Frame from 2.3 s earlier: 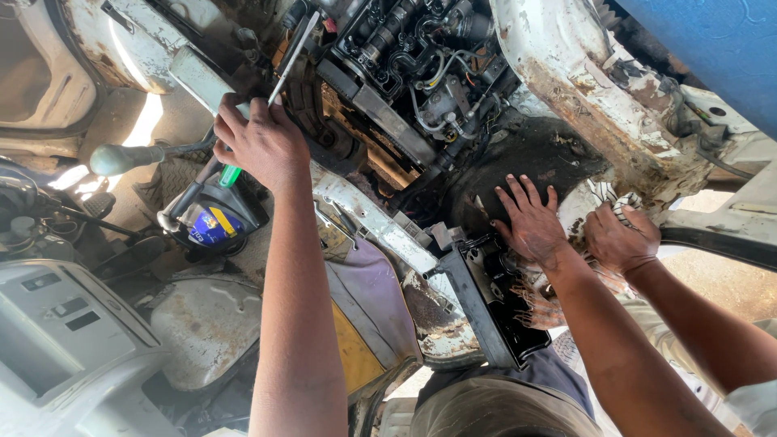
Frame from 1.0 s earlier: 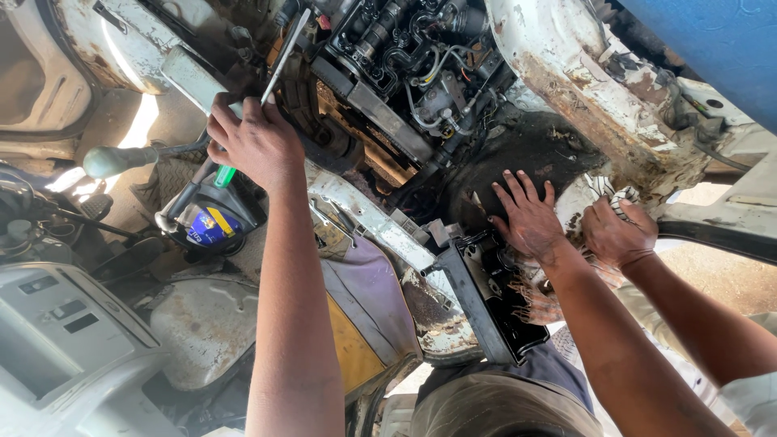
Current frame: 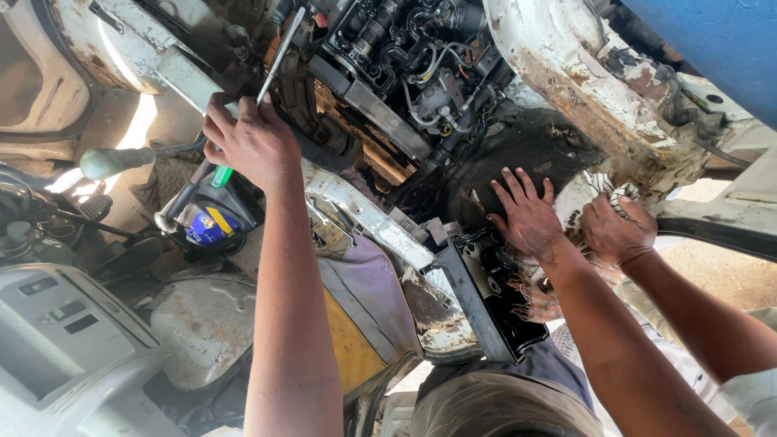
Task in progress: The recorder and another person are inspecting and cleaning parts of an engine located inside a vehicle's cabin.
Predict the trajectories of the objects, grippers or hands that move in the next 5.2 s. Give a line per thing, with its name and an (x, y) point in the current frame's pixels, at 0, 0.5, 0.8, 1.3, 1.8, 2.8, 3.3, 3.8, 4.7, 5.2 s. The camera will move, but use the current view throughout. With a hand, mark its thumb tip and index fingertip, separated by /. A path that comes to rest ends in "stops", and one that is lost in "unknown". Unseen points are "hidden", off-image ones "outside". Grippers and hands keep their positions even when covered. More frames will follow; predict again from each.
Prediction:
right hand: (491, 218)/(495, 183) (491, 219)/(495, 183) (491, 218)/(495, 183) (491, 218)/(494, 183) (491, 218)/(495, 183) (466, 141)/(452, 127) (403, 105)/(387, 107) (393, 106)/(367, 104) (420, 105)/(410, 99) (443, 83)/(429, 80)

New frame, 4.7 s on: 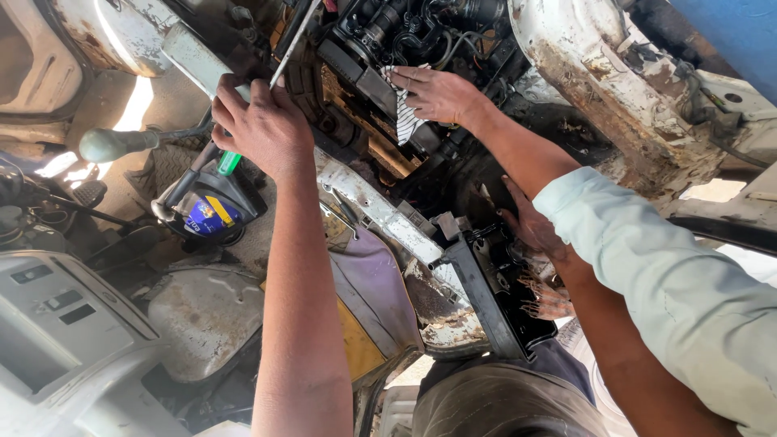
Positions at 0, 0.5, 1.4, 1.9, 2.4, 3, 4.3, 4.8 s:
green-handled screwdriver: (274, 80) (274, 79) (271, 80) (272, 81) (270, 76) (246, 77) (353, 282) (371, 296)
dirty brown rag: (549, 291) (549, 291) (549, 291) (549, 291) (549, 291) (539, 291) (543, 278) (565, 350)
left hand: (277, 84)/(271, 94) (280, 81)/(272, 94) (277, 83)/(269, 94) (277, 84)/(269, 94) (276, 78)/(264, 85) (256, 80)/(237, 69) (341, 300)/(362, 282) (534, 410)/(513, 364)
right hand: (426, 97)/(415, 91) (450, 75)/(435, 72) (429, 116)/(423, 115) (424, 92)/(390, 85) (501, 213)/(506, 177) (540, 314)/(539, 275) (546, 250)/(546, 234) (552, 284)/(539, 278)

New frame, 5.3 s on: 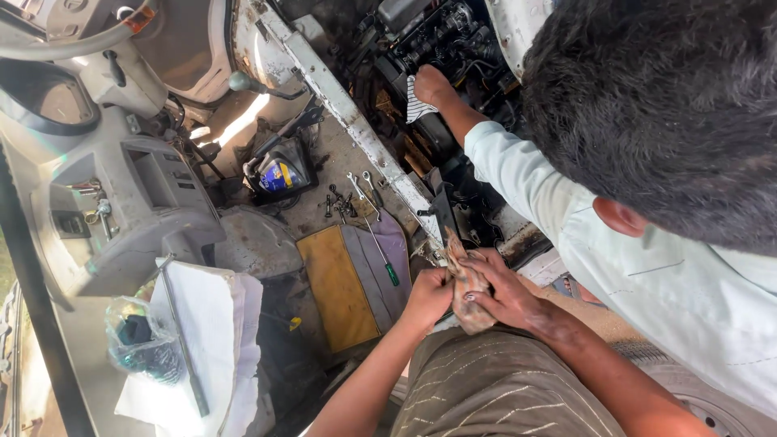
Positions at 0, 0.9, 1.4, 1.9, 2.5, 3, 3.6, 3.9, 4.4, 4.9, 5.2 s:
black engine valve cover: (464, 226) (468, 226) (482, 231) (461, 201) (479, 226) (463, 257) (462, 257) stops
dirty brown rag: (471, 295) (478, 281) (479, 210) (499, 262) (495, 295) (535, 325) (535, 315) (528, 304) (531, 306) (529, 295) (525, 288)
left hand: (460, 278)/(462, 277) (448, 252)/(444, 240) (485, 263)/(462, 239) (479, 207)/(471, 220) (468, 229)/(460, 230) (435, 239)/(431, 242) (432, 239)/(428, 243) (431, 239)/(428, 242) (430, 239)/(428, 241) (430, 240)/(435, 242) (426, 240)/(443, 243)
right hand: (471, 295)/(463, 260) (467, 271)/(461, 260) (481, 199)/(481, 189) (495, 238)/(488, 231) (515, 306)/(501, 298) (537, 331)/(521, 318) (545, 307)/(540, 284) (531, 301)/(536, 271) (544, 301)/(553, 272) (532, 293)/(538, 262) (524, 278)/(520, 260)

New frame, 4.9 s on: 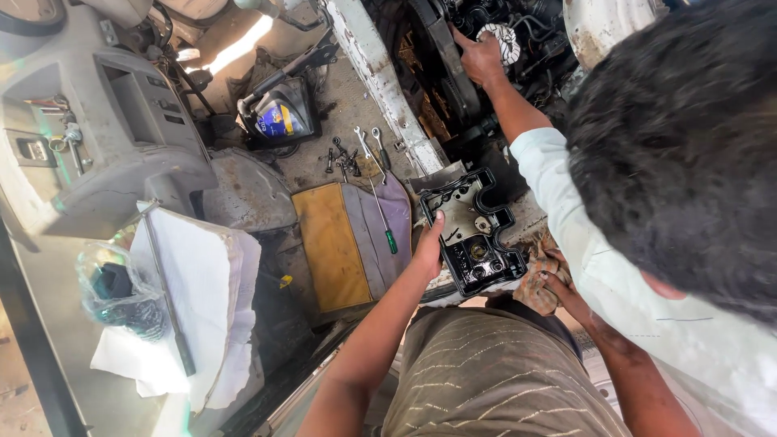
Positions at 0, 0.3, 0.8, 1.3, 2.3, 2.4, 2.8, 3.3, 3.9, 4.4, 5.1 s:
black engine valve cover: (471, 232) (467, 231) (460, 239) (459, 239) (460, 238) (461, 234) (454, 233) (455, 233) (454, 239) (456, 238) (447, 239)
dirty brown rag: (540, 282) (532, 273) (518, 263) (517, 269) (514, 265) (512, 268) (530, 295) (519, 247) (475, 235) (516, 235) (511, 291)
left hand: (440, 213)/(441, 215) (436, 213)/(451, 217) (431, 221)/(437, 223) (430, 221)/(436, 223) (432, 218)/(429, 224) (433, 216)/(423, 225) (428, 215)/(416, 224) (427, 214)/(418, 218) (427, 217)/(414, 224) (429, 220)/(417, 226) (421, 221)/(421, 223)
right hand: (542, 280)/(553, 249) (531, 263)/(530, 244) (517, 256)/(511, 233) (516, 262)/(515, 242) (555, 91)/(556, 92) (578, 84)/(578, 84) (574, 181)/(571, 184) (528, 231)/(529, 205) (454, 228)/(443, 198) (497, 215)/(495, 197) (546, 213)/(552, 218)

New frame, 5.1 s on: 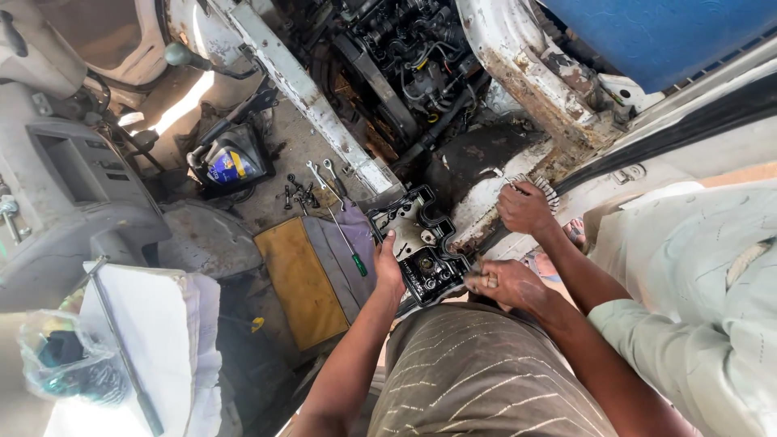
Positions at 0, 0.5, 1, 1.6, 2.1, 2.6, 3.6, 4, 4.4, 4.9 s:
black engine valve cover: (419, 245) (408, 241) (395, 244) (360, 267) (354, 268) (348, 269) (376, 247) (394, 228) (402, 216) (398, 207)
dirty brown rag: (488, 284) (468, 260) (479, 248) (430, 157) (396, 99) (397, 110) (442, 232) (443, 237) (463, 253) (467, 215)
left hand: (390, 232)/(392, 235) (380, 238)/(387, 238) (368, 248)/(382, 242) (331, 271)/(350, 264) unknown
right hand: (505, 204)/(512, 208) (473, 266)/(467, 246) (475, 240)/(472, 234) (425, 134)/(422, 111) (395, 72)/(415, 31) (403, 87)/(414, 57) (446, 235)/(443, 215) (453, 242)/(451, 218) (473, 257)/(473, 237) (485, 223)/(479, 197)

